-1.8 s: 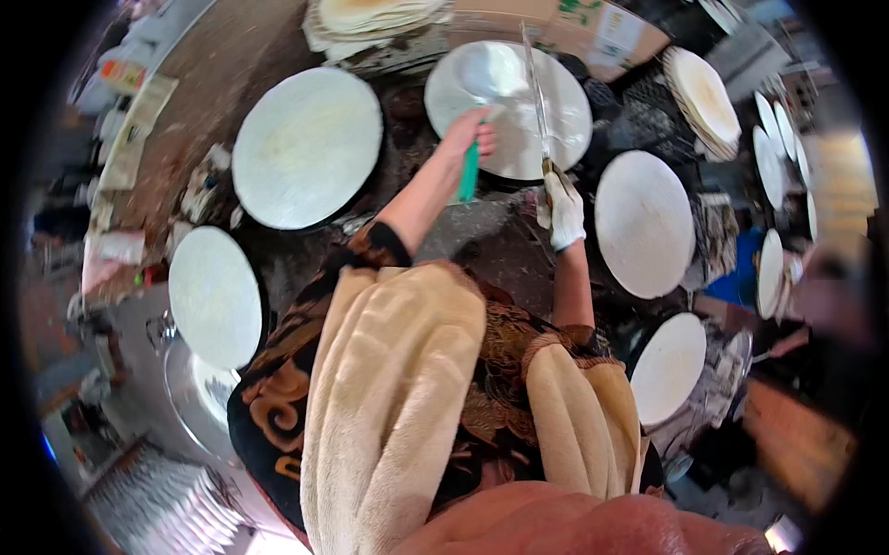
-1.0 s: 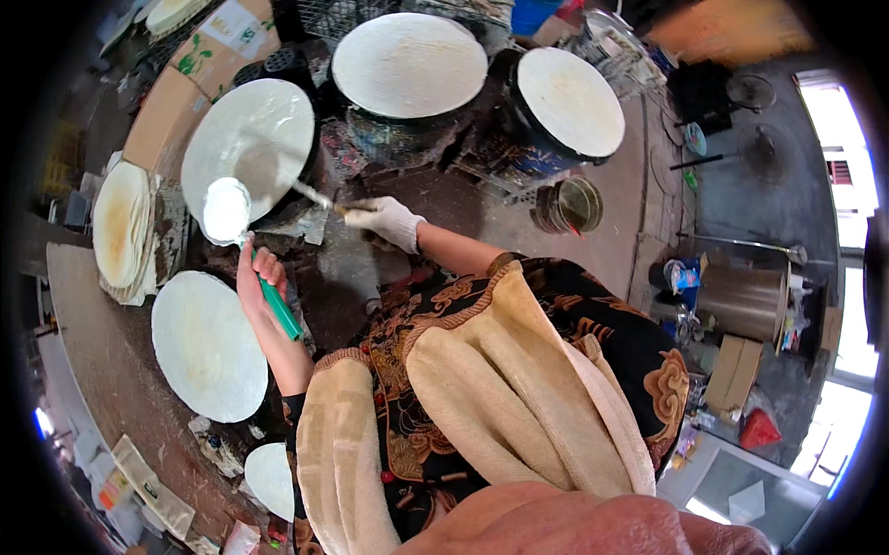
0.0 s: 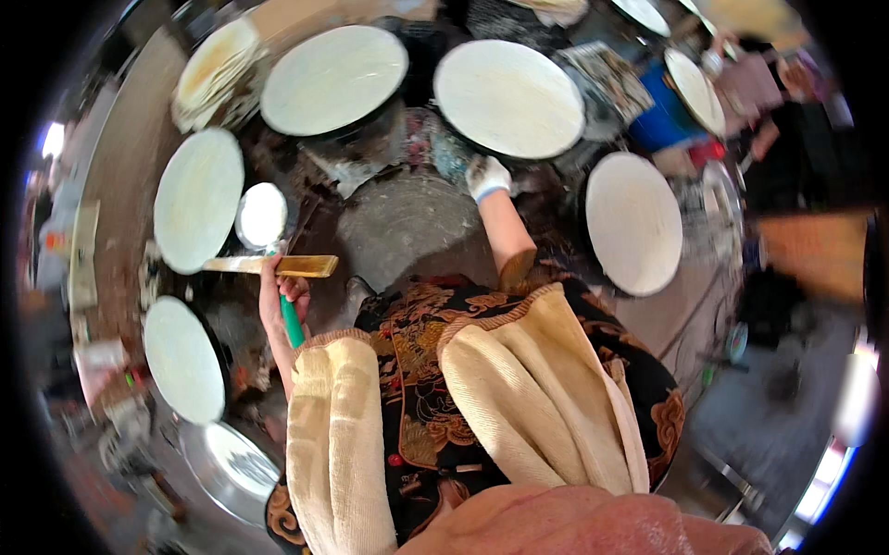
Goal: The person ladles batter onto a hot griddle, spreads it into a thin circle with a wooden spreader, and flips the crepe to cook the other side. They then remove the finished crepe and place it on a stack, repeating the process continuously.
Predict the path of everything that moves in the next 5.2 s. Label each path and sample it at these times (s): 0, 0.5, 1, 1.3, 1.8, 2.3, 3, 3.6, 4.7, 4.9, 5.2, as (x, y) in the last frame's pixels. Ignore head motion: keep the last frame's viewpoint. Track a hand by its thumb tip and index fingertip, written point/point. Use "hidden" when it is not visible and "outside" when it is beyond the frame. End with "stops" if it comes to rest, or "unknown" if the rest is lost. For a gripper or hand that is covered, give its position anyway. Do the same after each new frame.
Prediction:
metal ladle with green handle: (271, 244) (281, 286) (266, 344) (251, 391) (209, 403) (191, 360) (199, 368) (194, 359) (173, 330) (168, 317) (168, 282)
long flat wooden spreader: (271, 265) (281, 300) (274, 359) (261, 404) (220, 415) (203, 373) (211, 384) (205, 376) (180, 346) (176, 333) (173, 299)
large thin round crepe: (199, 198) (199, 198) (199, 198) (199, 198) (199, 198) (199, 198) (199, 198) (200, 200) (172, 126) (181, 83) (229, 12)
left hand: (274, 251)/(276, 275) (288, 287)/(292, 315) (278, 348)/(286, 363) (265, 391)/(274, 401) (222, 403)/(231, 412) (203, 362)/(214, 375) (211, 373)/(217, 378) (206, 364)/(216, 378) (184, 335)/(188, 343) (181, 322)/(185, 332) (179, 301)/(183, 312)
right hand: (497, 162)/(490, 159) (502, 155)/(496, 157) (532, 105)/(524, 111) (274, 249)/(279, 244) (249, 248)/(246, 244) (259, 173)/(267, 168) (240, 233)/(225, 225) (252, 218)/(233, 216) (167, 94)/(176, 76) (182, 32)/(192, 25) (254, 4)/(255, 9)

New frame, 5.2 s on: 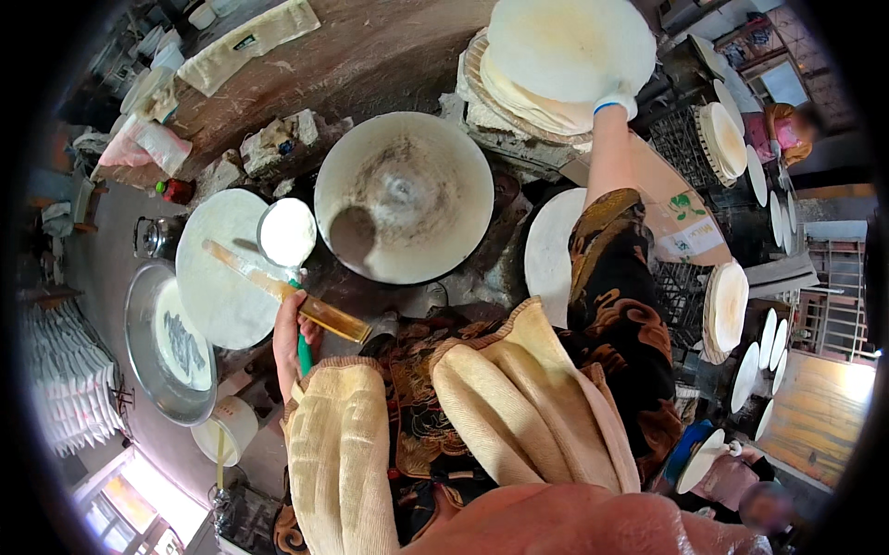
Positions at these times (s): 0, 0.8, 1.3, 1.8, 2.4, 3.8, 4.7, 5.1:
metal ladle with green handle: (293, 266) (316, 247) (325, 231) (429, 216) (431, 154) (326, 156) (297, 213) (303, 252)
long flat wooden spreader: (286, 293) (309, 272) (302, 228) (459, 243) (471, 246) (384, 180) (359, 195) (361, 204)
large thin round crepe: (571, 46) (527, 81) stops
left hand: (290, 301)/(290, 322) (323, 272)/(323, 285) (341, 240)/(337, 250) (429, 214)/(417, 231) (401, 168)/(418, 147) (310, 188)/(317, 159) (296, 249)/(288, 220) (309, 286)/(294, 260)
right hand: (592, 76)/(585, 75) (566, 116)/(566, 117) (360, 268)/(356, 260) (462, 291)/(448, 289) (461, 300)/(471, 288) (410, 244)/(409, 238) (418, 233)/(419, 228) (429, 222)/(428, 215)

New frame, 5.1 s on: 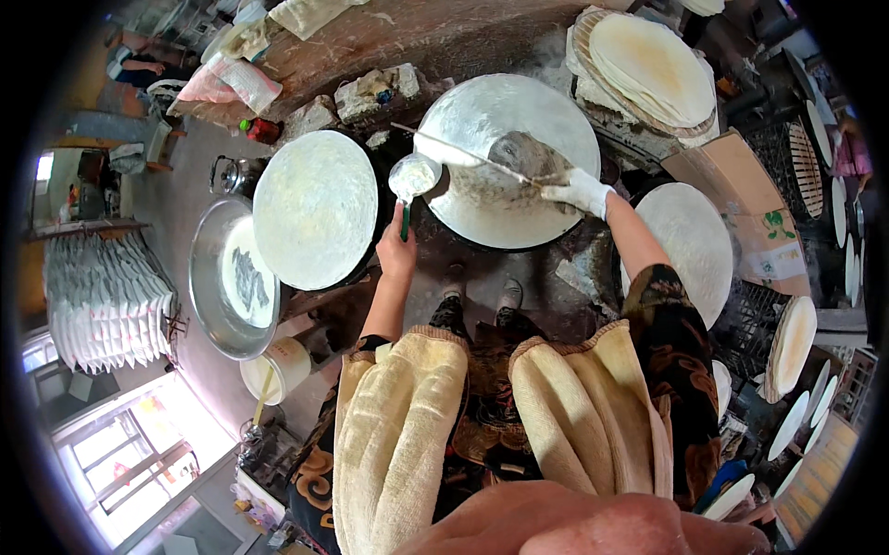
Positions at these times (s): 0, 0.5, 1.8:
metal ladle with green handle: (408, 194) (426, 236) (278, 289)
long flat wooden spreader: (479, 158) (482, 166) (540, 195)
left hand: (407, 230)/(398, 200) (421, 271)/(415, 243) (281, 293)/(288, 300)
right hand: (547, 191)/(547, 185) (559, 174)/(553, 169) (629, 191)/(626, 188)

